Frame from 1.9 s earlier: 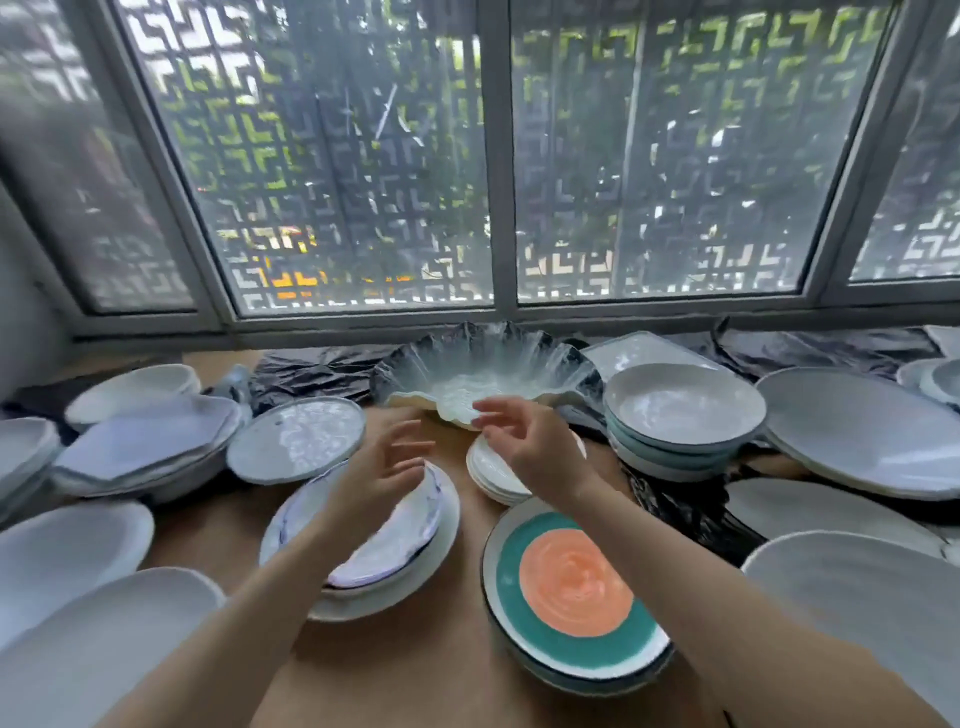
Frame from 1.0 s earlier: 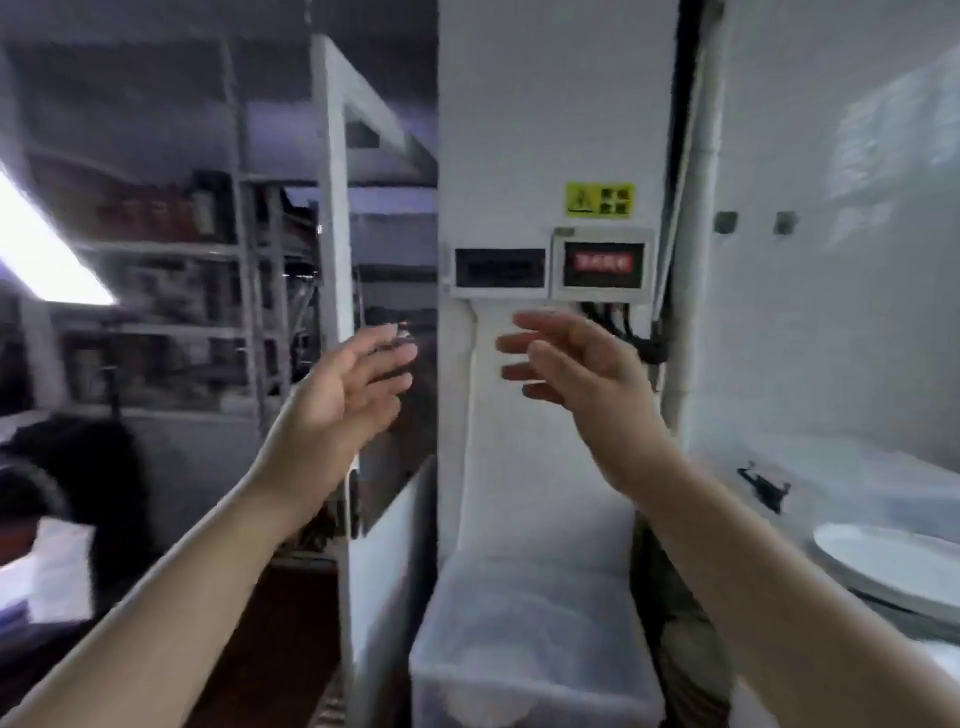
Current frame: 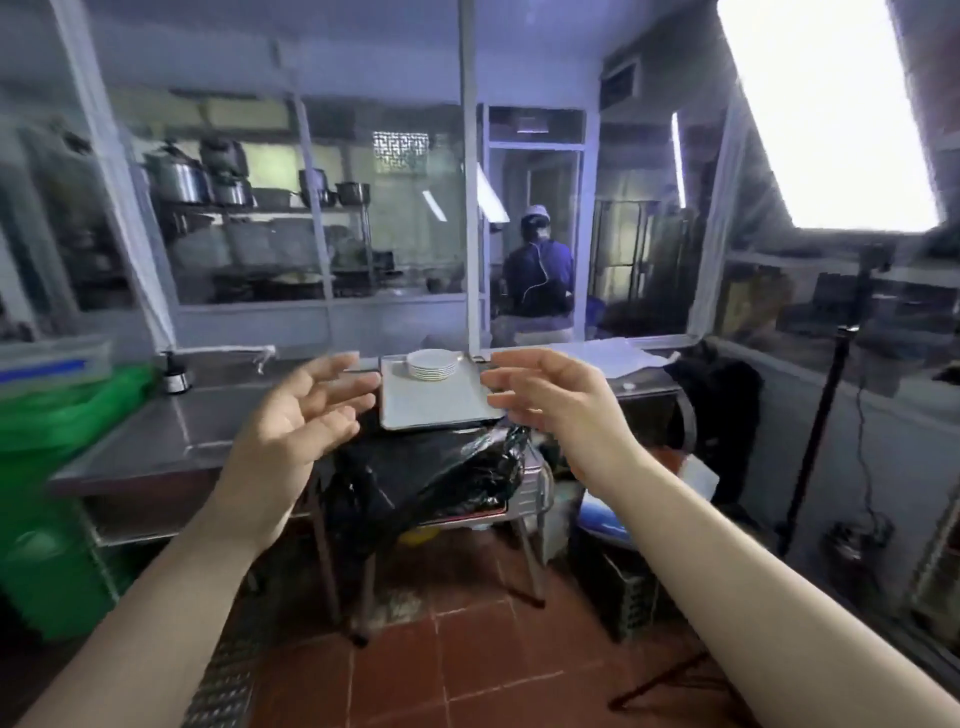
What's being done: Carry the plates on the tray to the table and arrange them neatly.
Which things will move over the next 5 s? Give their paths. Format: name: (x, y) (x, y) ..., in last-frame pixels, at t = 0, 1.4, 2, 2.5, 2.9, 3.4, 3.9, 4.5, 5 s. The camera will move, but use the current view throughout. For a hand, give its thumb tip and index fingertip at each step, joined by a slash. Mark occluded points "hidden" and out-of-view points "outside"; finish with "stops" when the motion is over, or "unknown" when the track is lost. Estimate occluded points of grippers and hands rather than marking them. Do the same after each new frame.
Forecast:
small stack of white plates: (432, 359) (432, 359) (432, 359) (431, 367) (430, 364) (417, 352) (364, 335) (125, 350) outside
left hand: (348, 412)/(357, 357) (384, 328)/(389, 321) (404, 357)/(403, 350) (413, 364)/(407, 359) (410, 364)/(403, 359) (396, 353)/(391, 343) (342, 331)/(342, 319) (66, 347)/(78, 322) outside
right hand: (515, 380)/(493, 363) (451, 340)/(449, 338) (456, 359)/(461, 360) (449, 362)/(453, 361) (447, 355)/(450, 349) (437, 346)/(435, 333) (385, 333)/(379, 320) (159, 340)/(146, 319) outside

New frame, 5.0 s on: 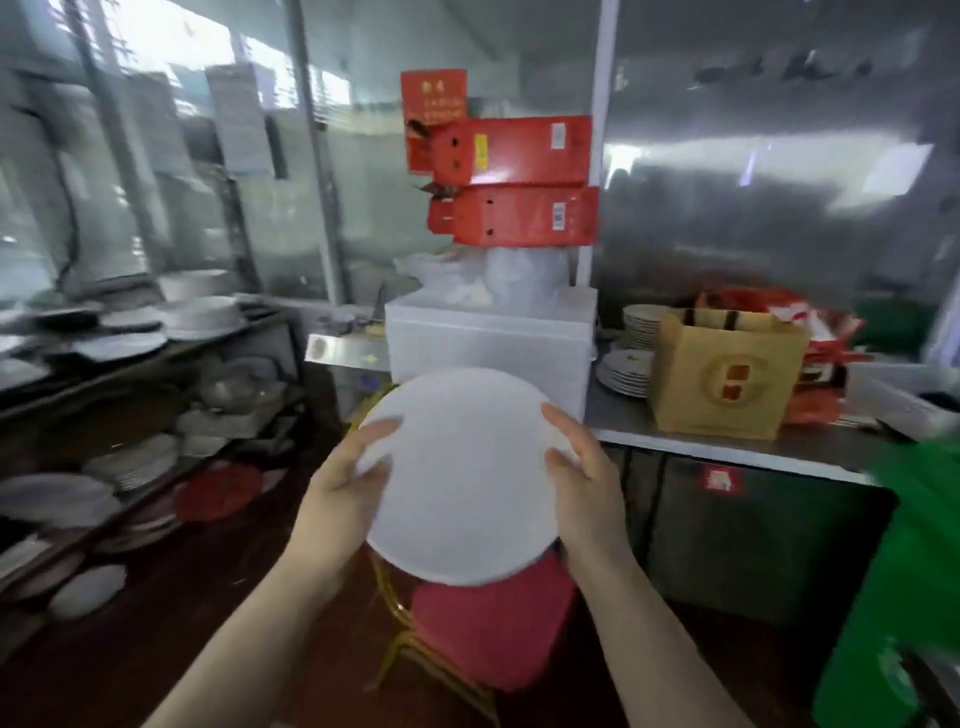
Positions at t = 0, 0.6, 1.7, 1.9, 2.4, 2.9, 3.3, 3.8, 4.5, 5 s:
small stack of white plates: (466, 474) outside outside outside outside outside outside outside outside hidden
left hand: (399, 458)/(402, 423) outside outside outside outside outside outside outside outside outside
right hand: (546, 451)/(535, 405) outside outside outside outside outside outside outside outside outside

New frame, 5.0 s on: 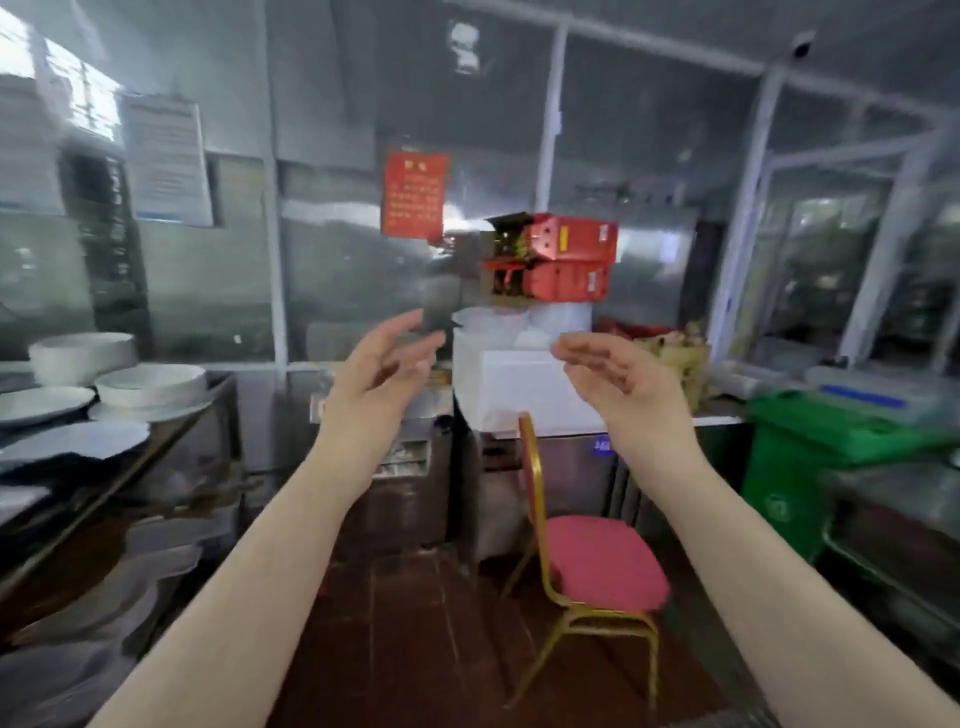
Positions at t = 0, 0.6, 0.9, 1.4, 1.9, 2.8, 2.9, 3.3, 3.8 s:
left hand: (420, 360)/(424, 315) (817, 343)/(834, 313) (938, 342)/(956, 321) outside outside outside outside outside outside
right hand: (567, 370)/(559, 343) (921, 382)/(909, 358) outside outside outside outside outside outside outside

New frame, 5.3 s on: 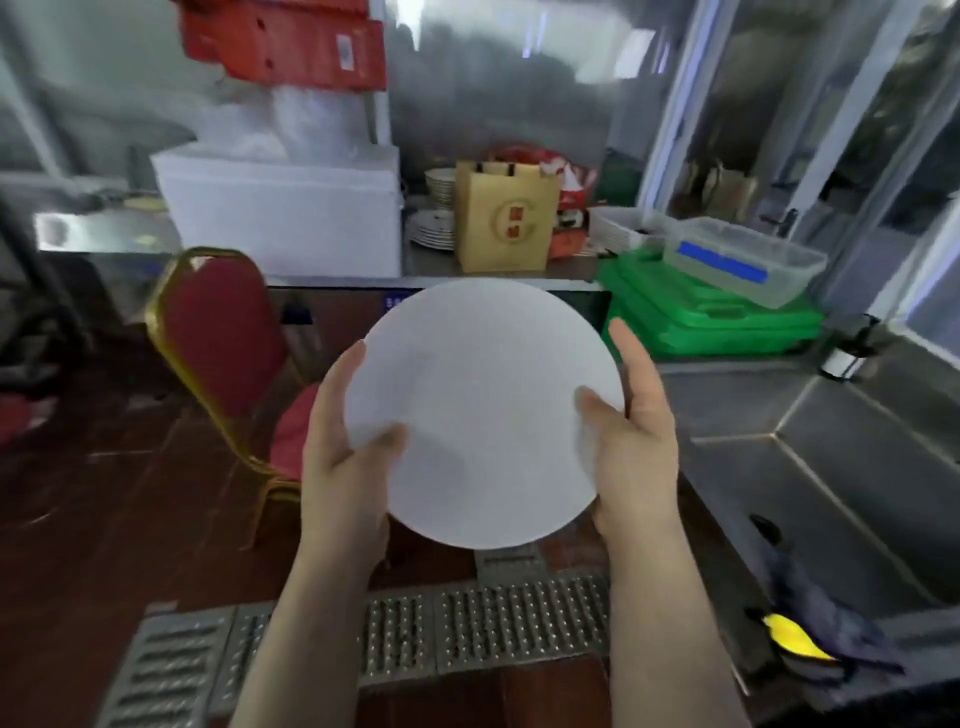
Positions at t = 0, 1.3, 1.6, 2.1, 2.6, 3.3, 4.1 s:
small stack of white plates: (483, 411) outside outside hidden hidden hidden hidden
left hand: (398, 435)/(367, 347) outside outside unknown
right hand: (580, 394)/(612, 324) outside outside unknown

